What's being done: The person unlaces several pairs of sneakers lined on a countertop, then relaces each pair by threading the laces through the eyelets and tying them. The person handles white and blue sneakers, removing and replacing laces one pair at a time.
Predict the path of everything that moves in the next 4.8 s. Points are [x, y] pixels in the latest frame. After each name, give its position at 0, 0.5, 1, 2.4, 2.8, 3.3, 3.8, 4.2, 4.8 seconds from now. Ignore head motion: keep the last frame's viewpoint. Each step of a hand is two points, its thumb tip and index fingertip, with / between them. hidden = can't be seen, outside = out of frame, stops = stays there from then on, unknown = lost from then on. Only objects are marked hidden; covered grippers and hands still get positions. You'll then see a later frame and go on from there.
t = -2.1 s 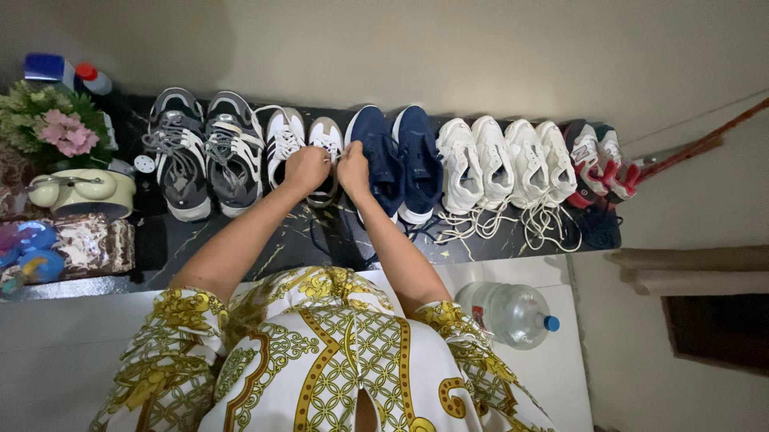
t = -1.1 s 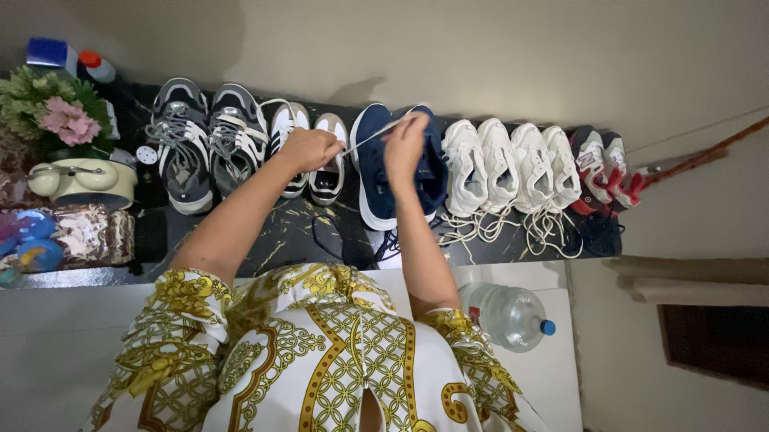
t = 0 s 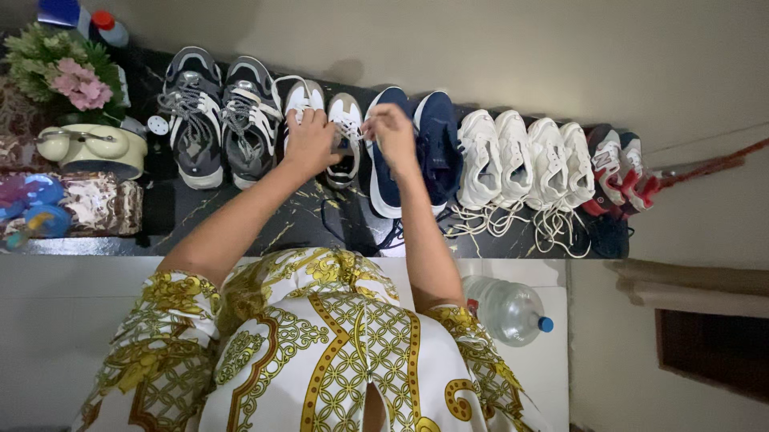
flat white shoelace: [357, 130] [353, 135] [351, 136] [351, 137] [341, 128] [332, 128] [339, 127] stops
left hand: [337, 158]/[329, 133] [332, 143]/[324, 133] [333, 150]/[324, 144] [329, 140]/[323, 137] [318, 131]/[320, 126] [307, 106]/[301, 105] [324, 130]/[325, 124] [323, 136]/[321, 123] [320, 137]/[319, 128]
right hand: [372, 119]/[370, 112] [348, 146]/[350, 146] [343, 143]/[344, 142] [341, 144]/[343, 141] [340, 149]/[345, 121] [342, 146]/[338, 132] [345, 148]/[350, 115] [346, 166]/[353, 118] [353, 163]/[367, 117]

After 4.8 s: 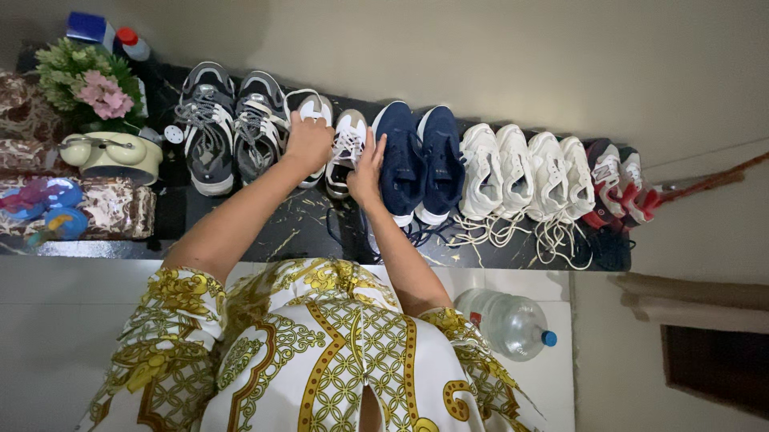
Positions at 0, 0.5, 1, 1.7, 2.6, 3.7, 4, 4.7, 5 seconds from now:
small white sneaker with black stripes: [347, 154] [350, 153] [351, 152] [341, 158] [337, 145] [330, 142] stops
flat white shoelace: [344, 143] [338, 143] [333, 135] [344, 136] [333, 141] stops
left hand: [326, 148]/[325, 140] [269, 107]/[263, 98] [309, 123]/[308, 119] [366, 69]/[371, 84] [331, 154]/[328, 156] stops
right hand: [358, 174]/[372, 129] [363, 170]/[376, 129] [335, 143]/[340, 139] [377, 56]/[365, 56] [342, 154]/[347, 152] [338, 155]/[342, 150] stops

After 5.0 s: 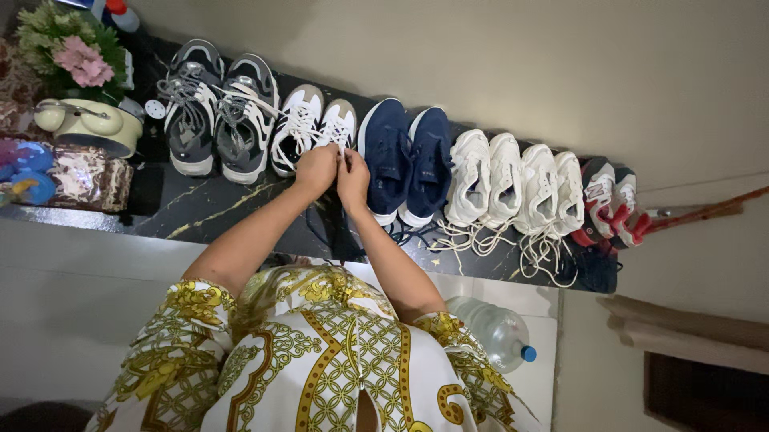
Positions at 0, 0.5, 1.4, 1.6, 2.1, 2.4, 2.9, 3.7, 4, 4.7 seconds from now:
small white sneaker with black stripes: [335, 142] [340, 142] [357, 145] [360, 146] [359, 156] [361, 156] [364, 155] [351, 162] stops
flat white shoelace: [334, 137] [339, 135] [364, 151] [366, 152] [378, 149] [379, 154] [375, 154] [353, 153] stops
left hand: [336, 155]/[332, 156] [336, 163]/[337, 154] [347, 178]/[342, 134] [347, 179]/[334, 132] [334, 174]/[331, 131] [333, 156]/[331, 149] [343, 152]/[342, 152] [337, 166]/[329, 164] stops
right hand: [341, 155]/[345, 150] [354, 148]/[355, 149] [421, 122]/[418, 120] [427, 119]/[423, 118] [488, 105]/[487, 102] [464, 107]/[464, 102] [403, 131]/[401, 128] [351, 165]/[355, 165] [349, 168]/[350, 169] [344, 167]/[346, 166]

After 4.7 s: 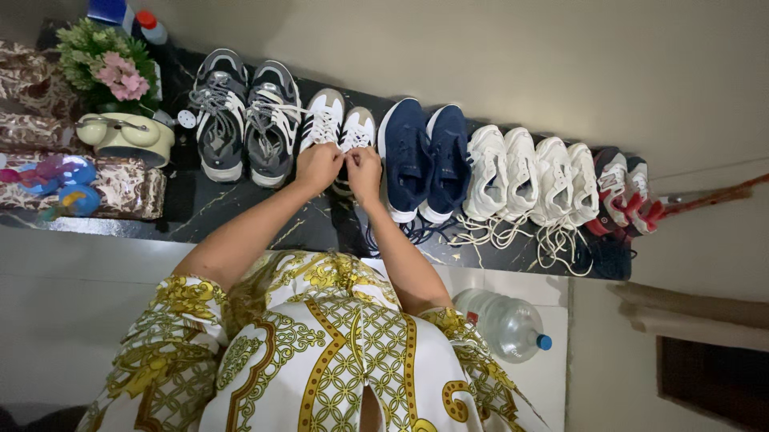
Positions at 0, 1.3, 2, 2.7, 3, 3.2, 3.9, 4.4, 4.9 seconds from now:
flat white shoelace: [354, 142] [338, 135] [351, 132] [362, 144] [363, 158] [370, 153] [364, 149] [353, 159] [353, 150]
left hand: [344, 155]/[337, 159] [293, 78]/[300, 87] [346, 130]/[341, 136] [352, 131]/[364, 128] [356, 159]/[370, 156] [374, 146]/[377, 146] [369, 130]/[362, 135] [357, 180]/[350, 178] [352, 169]/[350, 168]
right hand: [349, 156]/[351, 156] [348, 149]/[350, 140] [356, 114]/[353, 119] [383, 125]/[382, 118] [366, 178]/[368, 176] [369, 161]/[371, 160] [374, 155]/[379, 145] [364, 168]/[367, 164] [365, 167]/[365, 165]

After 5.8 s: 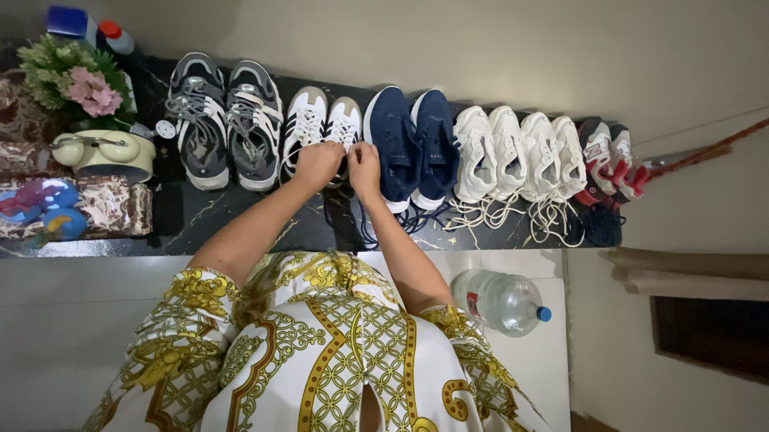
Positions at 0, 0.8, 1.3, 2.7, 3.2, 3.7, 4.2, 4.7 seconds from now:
flat white shoelace: [340, 137] [346, 143] [356, 139] [351, 129] [349, 127] [345, 132] [341, 139] [342, 138]
left hand: [338, 154]/[336, 156] [332, 165]/[339, 133] [329, 148]/[328, 131] [358, 122]/[347, 126] [348, 124]/[352, 120] [340, 131]/[342, 128] [303, 134]/[306, 122] [316, 140]/[315, 139]
right hand: [352, 151]/[352, 150] [367, 130]/[372, 132] [409, 111]/[405, 114] [358, 127]/[353, 125] [347, 128]/[354, 129] [353, 131]/[347, 131] [392, 137]/[392, 129] [361, 142]/[367, 146]

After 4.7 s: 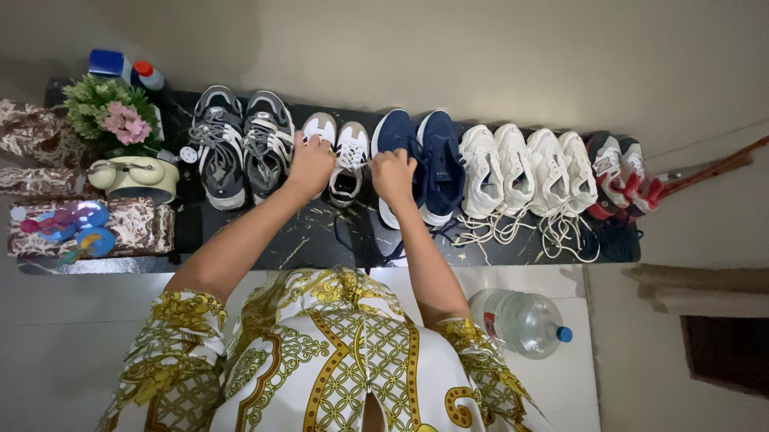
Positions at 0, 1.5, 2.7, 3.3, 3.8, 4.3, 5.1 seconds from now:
left hand: [327, 162]/[325, 161] [350, 155]/[352, 160] [344, 162]/[344, 161] [344, 155]/[344, 153] [345, 159]/[345, 156] [345, 164]/[342, 158] [340, 167]/[338, 162]
right hand: [370, 163]/[377, 166] [358, 157]/[356, 159] [348, 161]/[353, 162] [347, 164]/[349, 166] [341, 167]/[351, 164] [349, 163]/[350, 161] [361, 156]/[357, 160]

